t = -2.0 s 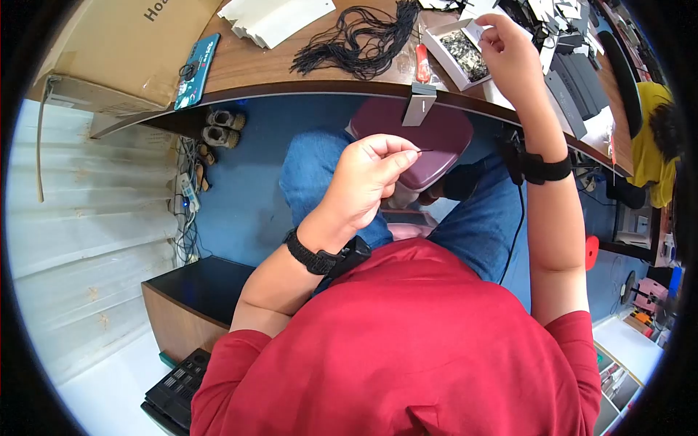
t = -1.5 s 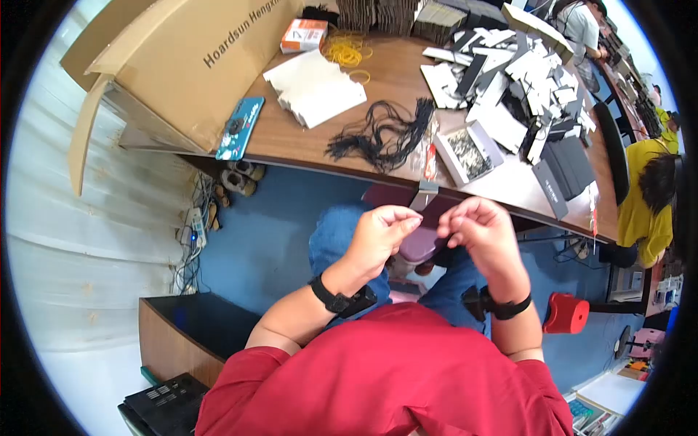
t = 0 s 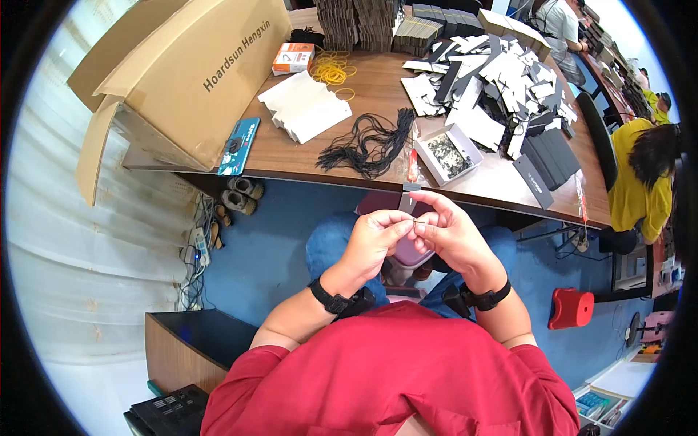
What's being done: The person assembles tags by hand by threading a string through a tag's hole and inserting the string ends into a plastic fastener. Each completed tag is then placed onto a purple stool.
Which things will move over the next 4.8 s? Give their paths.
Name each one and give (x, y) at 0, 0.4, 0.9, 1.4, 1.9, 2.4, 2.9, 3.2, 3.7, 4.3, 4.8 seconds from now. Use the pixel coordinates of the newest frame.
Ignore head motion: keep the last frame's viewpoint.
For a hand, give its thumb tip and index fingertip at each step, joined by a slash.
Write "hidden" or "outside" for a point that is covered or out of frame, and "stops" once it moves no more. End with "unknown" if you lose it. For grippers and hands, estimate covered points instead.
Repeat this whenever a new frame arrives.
black tag string: (417, 221) (412, 221) (396, 220) (379, 220) (380, 237) (385, 230) (404, 222) (415, 217) (421, 213) (421, 220) (419, 225)
left hand: (407, 223)/(415, 224) (411, 221)/(411, 220) (406, 211)/(409, 215) (287, 163)/(294, 163) (373, 191)/(379, 192) (315, 178)/(320, 177) (391, 206)/(396, 206) (407, 219)/(410, 221) (412, 218)/(413, 219) (410, 226)/(416, 222) (410, 213)/(413, 219)
right hand: (418, 225)/(412, 197) (418, 226)/(420, 220) (422, 220)/(410, 211) (438, 231)/(432, 235) (389, 246)/(383, 242) (437, 245)/(436, 246) (413, 250)/(403, 221) (424, 218)/(419, 189) (434, 216)/(426, 197) (434, 217)/(435, 212) (427, 234)/(430, 232)

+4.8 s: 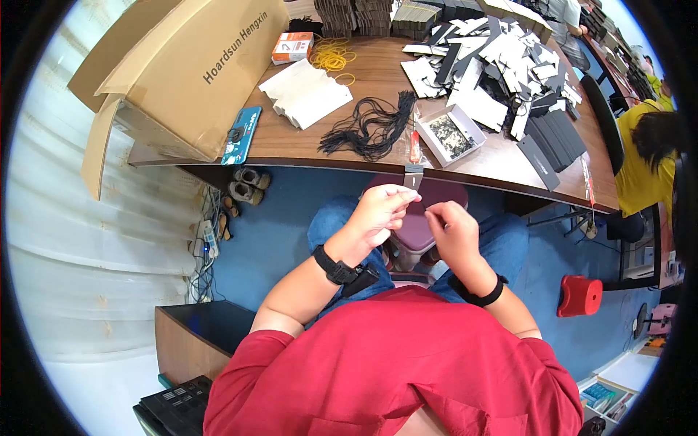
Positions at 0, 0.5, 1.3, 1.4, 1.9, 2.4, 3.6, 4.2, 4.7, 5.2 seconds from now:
black tag string: (422, 206) (416, 211) (413, 210) (414, 207) (423, 203) (424, 203) hidden (418, 216) (415, 213) (414, 185)
left hand: (412, 194)/(416, 200) (419, 218)/(419, 212) (420, 214)/(420, 209) (419, 211)/(418, 205) (416, 205)/(418, 204) (417, 204)/(421, 201) (419, 202)/(419, 209) (408, 203)/(413, 192) (412, 213)/(417, 191) (402, 188)/(403, 189)
right hand: (430, 215)/(433, 213) (429, 213)/(431, 210) (429, 207)/(428, 214) (425, 208)/(428, 209) (427, 208)/(430, 203) (431, 208)/(435, 203) (426, 215)/(423, 200) (432, 221)/(428, 208) (419, 215)/(422, 215) (424, 185)/(426, 187)

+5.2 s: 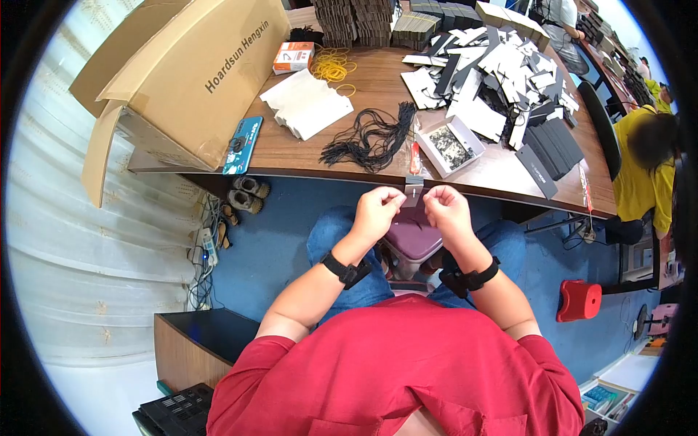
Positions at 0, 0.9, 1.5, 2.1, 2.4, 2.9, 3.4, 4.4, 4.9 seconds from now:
black tag string: (414, 196) (412, 205) (408, 212) (406, 211) (407, 211) (408, 208) (408, 217) (405, 215) (400, 217)
gray paper tag: (412, 194) (404, 195) (405, 196) (407, 199) (407, 199) (407, 195) (405, 199) (401, 220) (404, 232)
left hand: (403, 199)/(404, 200) (410, 208)/(413, 207) (410, 210)/(413, 212) (412, 210)/(415, 210) (411, 211)/(415, 210) (410, 210)/(414, 210) (405, 215)/(411, 217) (386, 222)/(388, 225) (399, 223)/(408, 222)
right hand: (425, 196)/(426, 198) (419, 198)/(421, 189) (420, 201)/(418, 192) (418, 204)/(416, 191) (419, 202)/(419, 190) (416, 202)/(419, 192) (414, 200)/(416, 197) (435, 192)/(433, 194) (406, 231)/(403, 217)

